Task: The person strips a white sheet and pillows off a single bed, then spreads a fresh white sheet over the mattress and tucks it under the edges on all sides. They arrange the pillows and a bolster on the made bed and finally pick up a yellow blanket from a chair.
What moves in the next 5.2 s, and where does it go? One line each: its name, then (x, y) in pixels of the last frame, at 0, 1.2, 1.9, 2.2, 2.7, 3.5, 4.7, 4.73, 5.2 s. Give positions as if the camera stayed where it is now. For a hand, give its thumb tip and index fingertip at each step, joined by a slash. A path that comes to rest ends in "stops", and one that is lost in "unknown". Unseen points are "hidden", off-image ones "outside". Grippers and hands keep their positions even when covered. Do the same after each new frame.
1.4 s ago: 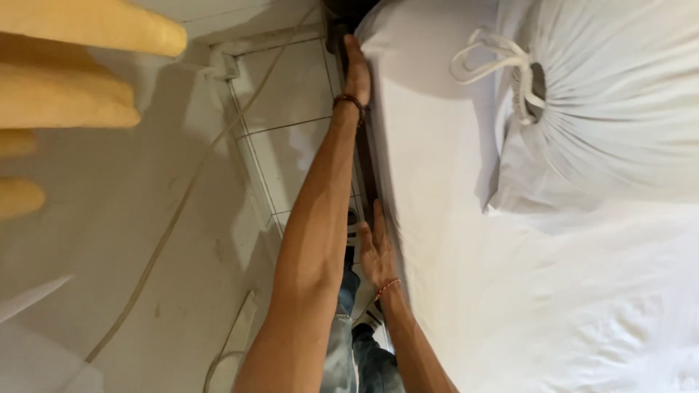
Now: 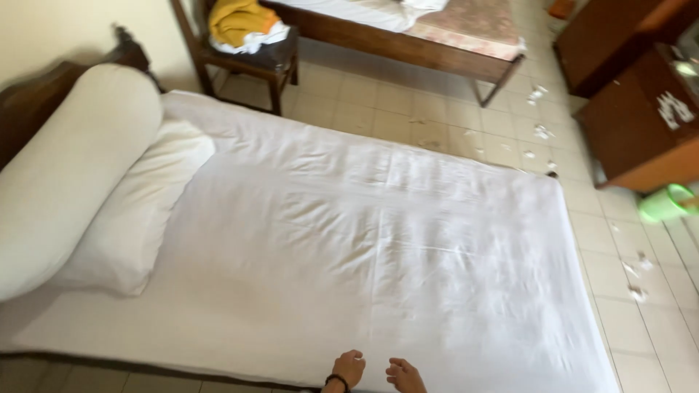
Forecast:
white bed sheet: (349, 251) (349, 251) (349, 251) (349, 251) (349, 251) (349, 251) (349, 251) (349, 251) (490, 218)
left hand: (363, 359)/(360, 355) outside outside outside outside/(691, 370) (679, 292)/(663, 289) (603, 177)/(592, 178) (600, 178)/(589, 179) (561, 173)/(552, 173)
right hand: (391, 361)/(388, 358) outside outside outside (697, 372)/(683, 369) (684, 295)/(669, 294) (605, 160)/(603, 163) (601, 161)/(600, 164) (535, 173)/(534, 177)

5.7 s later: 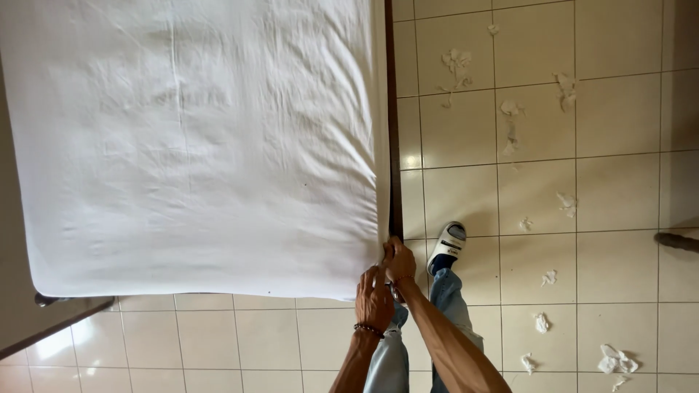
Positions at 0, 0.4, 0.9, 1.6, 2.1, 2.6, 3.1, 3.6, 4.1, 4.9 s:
white bed sheet: (197, 136) (194, 145) (206, 157) (201, 108) (208, 13) outside outside outside outside outside
left hand: (385, 286)/(381, 264) (405, 265)/(390, 245) (394, 224)/(380, 225) (388, 214)/(385, 210) (403, 48)/(383, 48) (386, 36)/(379, 43) outside outside outside outside
right hand: (386, 240)/(387, 243) (397, 257)/(385, 248) (385, 269)/(380, 269) (376, 178)/(377, 183) (392, 140)/(388, 144) (370, 4)/(371, 12) outside/(374, 7) outside outside outside

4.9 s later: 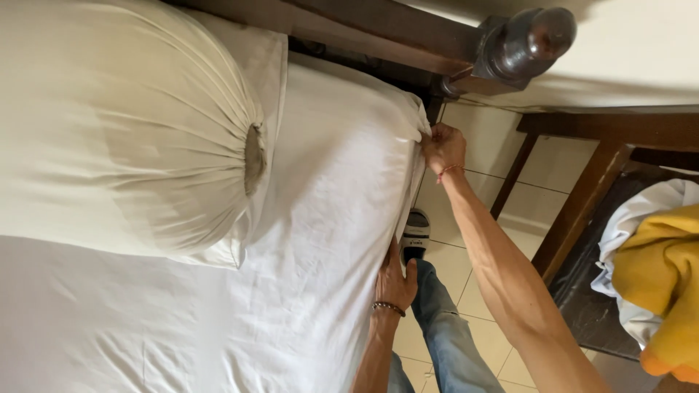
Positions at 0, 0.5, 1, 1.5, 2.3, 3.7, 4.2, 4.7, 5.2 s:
white bed sheet: (229, 306) (199, 306) (166, 341) outside (238, 384) outside stops
left hand: (412, 260)/(390, 234) (398, 249)/(385, 240) (410, 268)/(394, 256) (388, 328)/(376, 320) (358, 383)/(362, 374) outside outside outside outside
right hand: (417, 137)/(419, 142) (427, 114)/(424, 104) (413, 151)/(422, 140) (384, 252)/(389, 238) (390, 286)/(379, 285) unknown

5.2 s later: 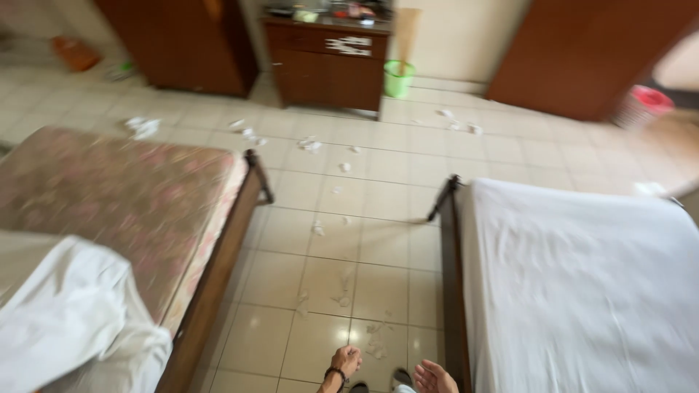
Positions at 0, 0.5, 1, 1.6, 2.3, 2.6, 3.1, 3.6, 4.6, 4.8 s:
left hand: (360, 349)/(362, 352) (305, 360)/(310, 363) outside outside outside outside outside outside outside outside
right hand: (431, 360)/(423, 361) (365, 283)/(359, 289) (314, 320)/(315, 325) outside outside outside outside outside outside outside

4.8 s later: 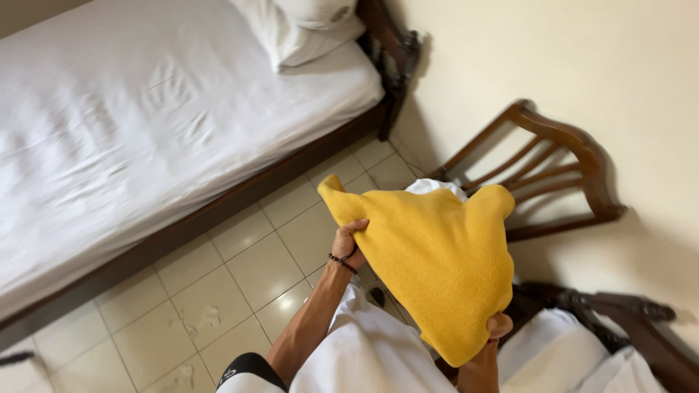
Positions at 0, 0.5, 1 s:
yellow blanket: (431, 257) (300, 226) (137, 199)
left hand: (365, 220)/(372, 211) (193, 229)/(201, 211) (14, 236)/(27, 217)
right hand: (466, 323)/(449, 277) (364, 232)/(354, 207) (207, 146)/(198, 154)

